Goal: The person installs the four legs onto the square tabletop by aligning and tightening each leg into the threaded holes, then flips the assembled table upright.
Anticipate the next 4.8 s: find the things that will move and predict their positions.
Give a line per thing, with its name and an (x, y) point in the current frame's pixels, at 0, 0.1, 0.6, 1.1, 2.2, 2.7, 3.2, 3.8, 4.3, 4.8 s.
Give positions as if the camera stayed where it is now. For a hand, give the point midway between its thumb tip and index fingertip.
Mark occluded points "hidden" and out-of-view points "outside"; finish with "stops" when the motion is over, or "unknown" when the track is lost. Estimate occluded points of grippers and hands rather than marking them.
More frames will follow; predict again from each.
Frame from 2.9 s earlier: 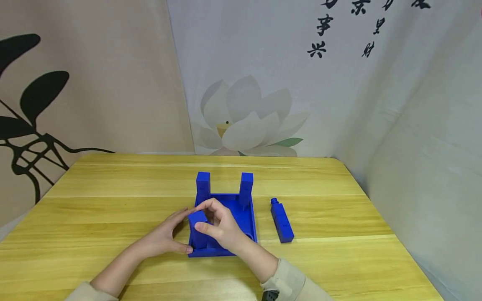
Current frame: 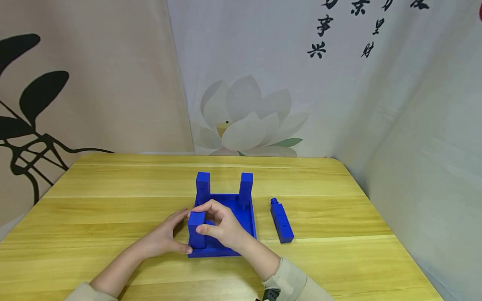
right hand: (191, 220) (192, 220) (192, 221) (191, 220) (241, 211) (266, 216) (276, 217) (276, 221) (275, 224) (278, 225)

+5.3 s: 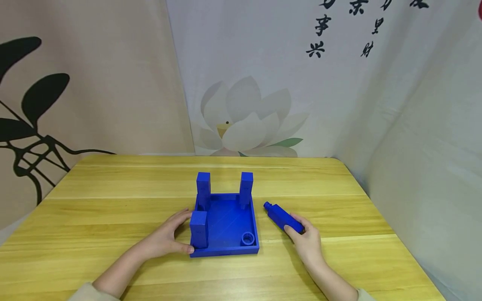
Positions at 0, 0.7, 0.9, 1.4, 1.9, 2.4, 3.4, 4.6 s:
blue square table leg: (284, 218) (289, 211) (290, 209) (289, 202) (285, 200) (277, 201) (257, 213) (252, 224)
right hand: (283, 220) (289, 211) (290, 208) (291, 196) (285, 193) (275, 190) (251, 202) (244, 214)

